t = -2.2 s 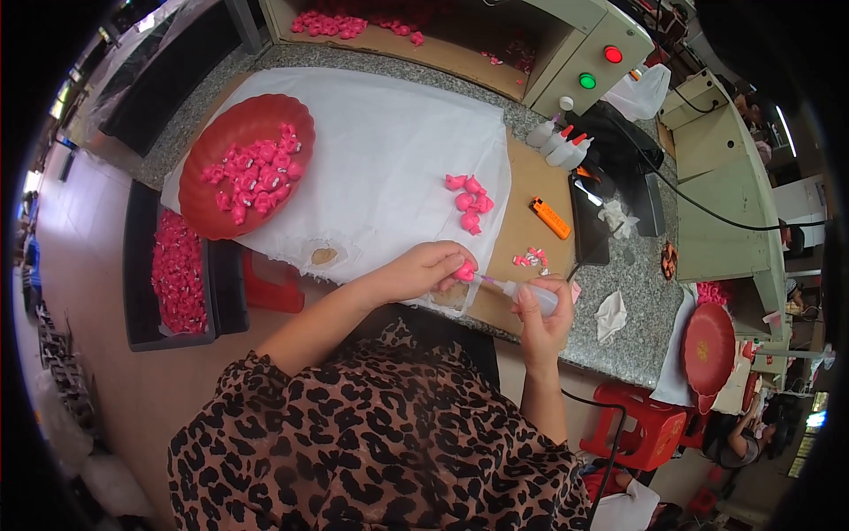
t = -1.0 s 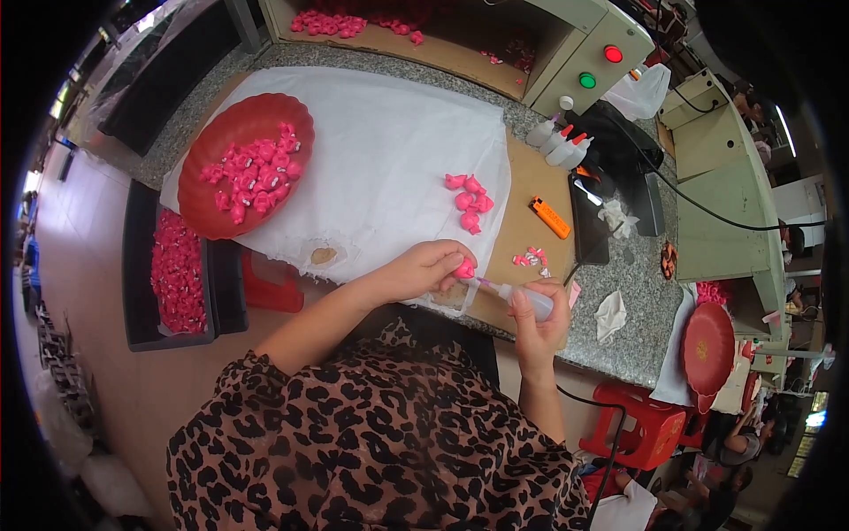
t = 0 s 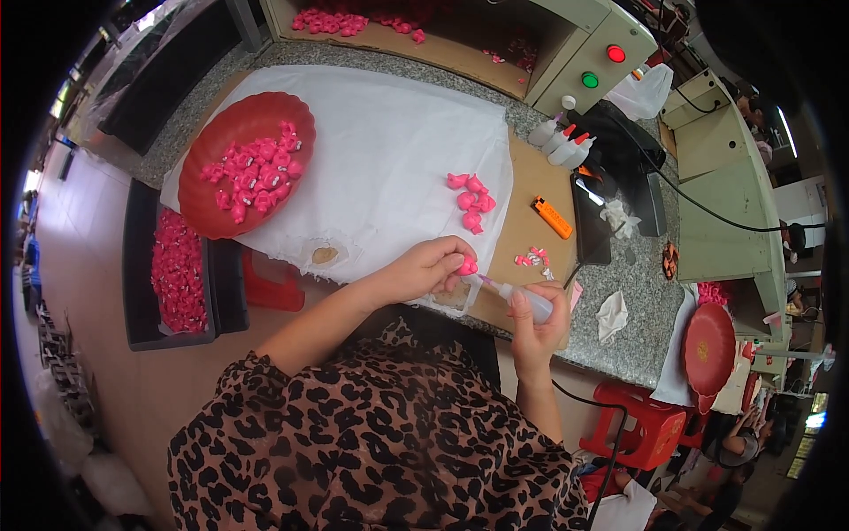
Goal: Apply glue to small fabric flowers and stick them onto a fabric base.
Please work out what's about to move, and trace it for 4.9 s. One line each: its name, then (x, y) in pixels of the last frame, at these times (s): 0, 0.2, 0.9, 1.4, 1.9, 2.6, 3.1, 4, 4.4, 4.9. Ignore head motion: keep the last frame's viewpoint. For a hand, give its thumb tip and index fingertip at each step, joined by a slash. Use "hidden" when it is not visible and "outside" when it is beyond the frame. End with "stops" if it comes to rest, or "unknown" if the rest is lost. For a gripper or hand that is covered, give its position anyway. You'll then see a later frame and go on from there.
small pink molded piece: (467, 265) (466, 265) (466, 266) (467, 268) (467, 257) (452, 277) hidden hidden hidden hidden
glue bottle with purple needle tip: (528, 301) (528, 301) (532, 306) (534, 307) (529, 285) (469, 289) (484, 360) (510, 359) stops
orange lighter: (554, 218) (554, 218) (554, 218) (554, 218) (554, 218) (554, 217) (547, 306) (546, 382) (534, 373) (532, 370)
left hand: (463, 262)/(474, 268) (461, 263)/(472, 266) (465, 269)/(472, 265) (467, 272)/(471, 266) (465, 259)/(473, 254) (472, 303)/(483, 283) (476, 376)/(488, 360) (505, 375)/(504, 367) (498, 372)/(496, 361) (500, 376)/(500, 362)
right hand: (521, 296)/(530, 296) (520, 296)/(528, 296) (531, 304)/(538, 300) (531, 301)/(536, 299) (544, 290)/(533, 277) (551, 231)/(559, 218) (521, 306)/(531, 290) (547, 378)/(530, 382) (535, 367)/(525, 376) (535, 365)/(527, 376)

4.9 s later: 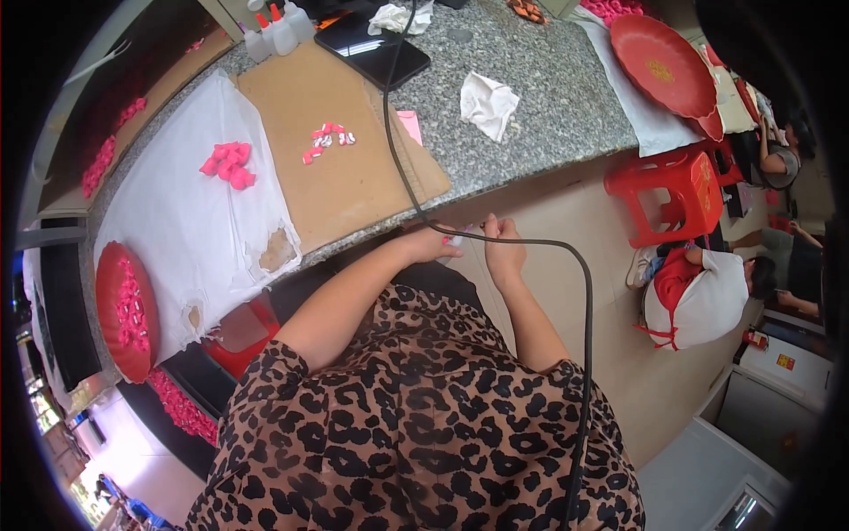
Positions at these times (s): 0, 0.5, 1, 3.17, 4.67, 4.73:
glue bottle with purple needle tip: (456, 239) (457, 241) (455, 242) (453, 244) (343, 290) (331, 282)
orange lighter: (490, 228) (492, 229) (491, 230) (488, 231) (408, 111) (433, 130)
left hand: (464, 259)/(458, 244) (465, 260)/(458, 245) (463, 260)/(455, 244) (462, 261)/(453, 247) (351, 305)/(348, 279) (334, 294)/(331, 269)
right hand: (493, 220)/(498, 235) (495, 220)/(499, 233) (495, 222)/(497, 235) (496, 223)/(493, 238) (394, 127)/(410, 115) (369, 162)/(381, 140)

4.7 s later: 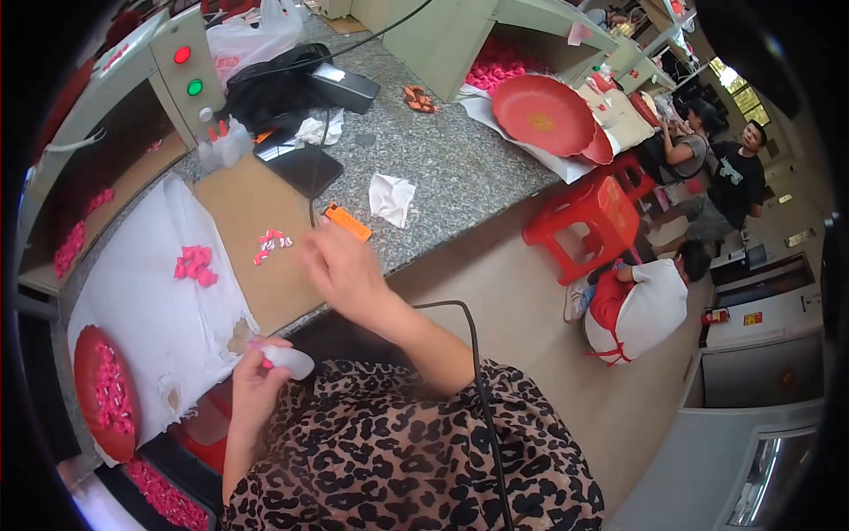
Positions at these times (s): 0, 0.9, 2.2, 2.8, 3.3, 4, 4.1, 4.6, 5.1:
small pink molded piece: (268, 362) (236, 315) (227, 298) stops
glue bottle with purple needle tip: (288, 360) (295, 218) (271, 278) (274, 286) (274, 285) (272, 285) stops
left hand: (292, 369)/(287, 350) (235, 322)/(235, 296) (241, 305)/(226, 300) stops
right hand: (305, 260)/(312, 242) (308, 211)/(288, 208) (266, 281)/(271, 266) (268, 293)/(270, 275) (269, 294)/(270, 275) (267, 292)/(269, 274) (266, 289)/(269, 271) (266, 295)/(270, 273) (264, 285)/(269, 268)

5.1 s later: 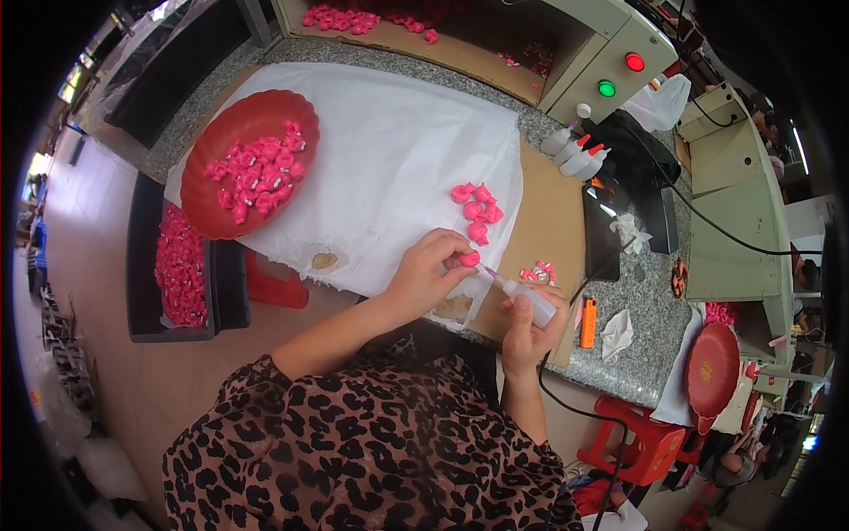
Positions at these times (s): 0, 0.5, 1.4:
glue bottle with purple needle tip: (531, 303) (556, 294) (543, 295)
right hand: (523, 300)/(536, 294) (555, 293)/(559, 288) (539, 289)/(546, 287)

